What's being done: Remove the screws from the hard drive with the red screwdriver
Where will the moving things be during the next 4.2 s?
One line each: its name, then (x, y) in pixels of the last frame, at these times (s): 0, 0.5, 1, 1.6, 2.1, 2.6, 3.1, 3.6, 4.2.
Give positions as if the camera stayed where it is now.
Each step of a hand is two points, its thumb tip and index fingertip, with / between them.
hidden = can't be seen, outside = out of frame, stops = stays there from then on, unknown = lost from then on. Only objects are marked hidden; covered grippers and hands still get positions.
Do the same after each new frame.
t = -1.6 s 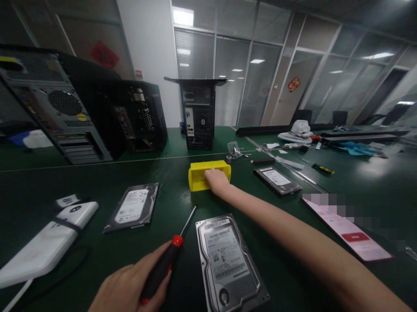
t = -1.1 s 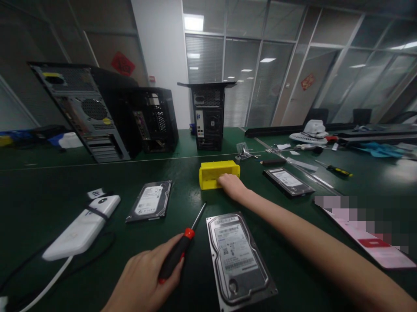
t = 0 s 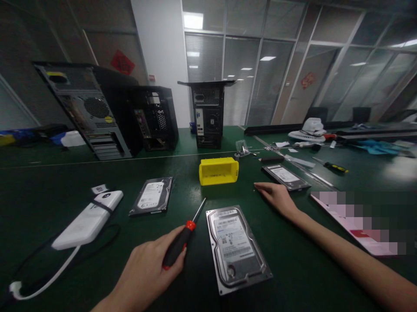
right hand: (261, 190)/(254, 185) (255, 191)/(249, 189) (256, 194)/(248, 192) (258, 193)/(253, 191) (261, 194)/(257, 189) (260, 195)/(256, 195) (262, 194)/(258, 192) (264, 195)/(258, 194) (264, 191)/(260, 188)

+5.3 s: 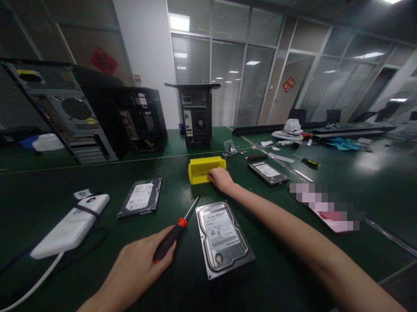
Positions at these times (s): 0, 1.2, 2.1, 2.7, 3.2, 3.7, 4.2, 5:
red and black screwdriver: (176, 231) (175, 231) (167, 220) (171, 211) (167, 218) (164, 218) stops
left hand: (173, 243)/(178, 226) (173, 243)/(176, 225) (164, 226)/(166, 212) (164, 218)/(176, 209) (168, 225)/(177, 214) (163, 222)/(173, 217) (162, 223)/(172, 220) (163, 223)/(170, 220)
right hand: (210, 176)/(209, 178) (254, 193)/(248, 190) (243, 190)/(240, 191) (224, 192)/(223, 193) (197, 208)/(197, 207) stops

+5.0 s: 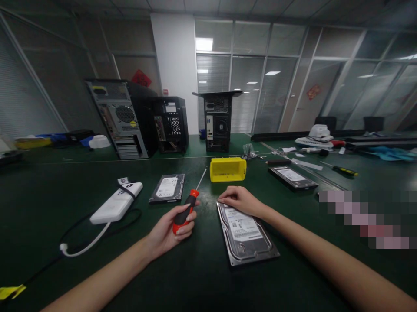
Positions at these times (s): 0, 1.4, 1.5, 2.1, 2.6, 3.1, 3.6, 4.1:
red and black screwdriver: (190, 203) (190, 204) (190, 203) (191, 204) (189, 204) (205, 186) (223, 151) (229, 153)
left hand: (190, 206)/(195, 206) (190, 207)/(197, 206) (190, 206)/(197, 205) (191, 207)/(198, 207) (190, 209)/(199, 206) (221, 219)/(215, 187) (221, 181)/(222, 172) (219, 205)/(217, 190)
right hand: (221, 201)/(218, 202) (219, 201)/(216, 202) (219, 201)/(216, 202) (219, 202)/(216, 203) (218, 203)/(214, 206) (228, 184)/(221, 166) (229, 156)/(222, 150) (221, 161)/(232, 127)

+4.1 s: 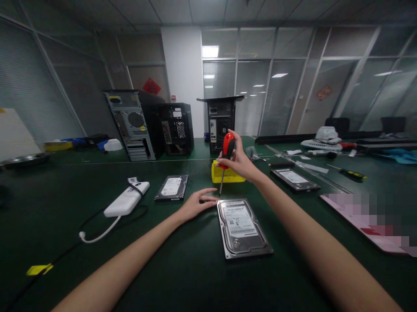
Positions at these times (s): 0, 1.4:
left hand: (217, 203)/(217, 190) (225, 225)/(217, 188)

